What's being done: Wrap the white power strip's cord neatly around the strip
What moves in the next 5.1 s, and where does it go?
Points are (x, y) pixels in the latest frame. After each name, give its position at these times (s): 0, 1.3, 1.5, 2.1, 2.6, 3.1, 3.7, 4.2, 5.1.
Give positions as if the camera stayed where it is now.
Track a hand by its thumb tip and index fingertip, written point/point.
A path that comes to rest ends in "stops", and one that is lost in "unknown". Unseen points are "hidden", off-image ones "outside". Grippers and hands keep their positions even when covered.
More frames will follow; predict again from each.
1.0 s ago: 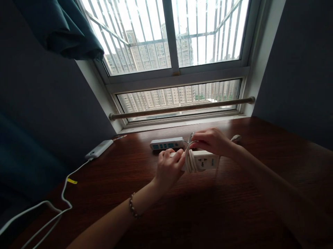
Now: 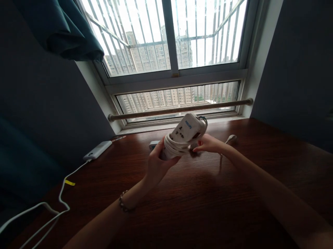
white power strip with cord: (181, 137) (197, 162) (199, 165) (216, 187) (151, 120) (150, 128) (180, 144) (181, 146) (199, 166)
left hand: (180, 156)/(170, 138) (187, 179)/(189, 158) (186, 180)/(187, 163) (193, 194)/(193, 161) (158, 144)/(155, 137) (155, 134)/(157, 136) (178, 159)/(176, 146) unknown

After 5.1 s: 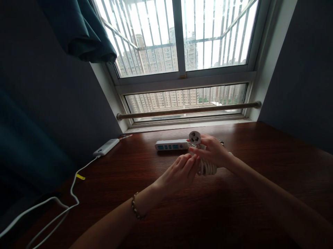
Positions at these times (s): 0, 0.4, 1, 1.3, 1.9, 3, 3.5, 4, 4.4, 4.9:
white power strip with cord: (206, 167) (208, 166) (198, 166) (195, 149) (192, 141) (185, 139) (183, 139) (181, 136) (180, 134) (184, 140)
left hand: (190, 170)/(201, 157) (196, 172)/(192, 148) (189, 160)/(201, 171) (185, 168)/(197, 155) (182, 163)/(195, 155) (191, 163)/(185, 153) (187, 162)/(181, 150) (187, 160)/(177, 146) (186, 159)/(177, 145) (191, 165)/(183, 153)
right hand: (191, 148)/(195, 150) (194, 145)/(201, 153) (199, 166)/(199, 164) (202, 145)/(199, 142) (226, 174)/(216, 167) (190, 149)/(201, 155) (189, 148)/(200, 153) (186, 148)/(196, 154) (191, 146)/(196, 148) (191, 146)/(200, 153)

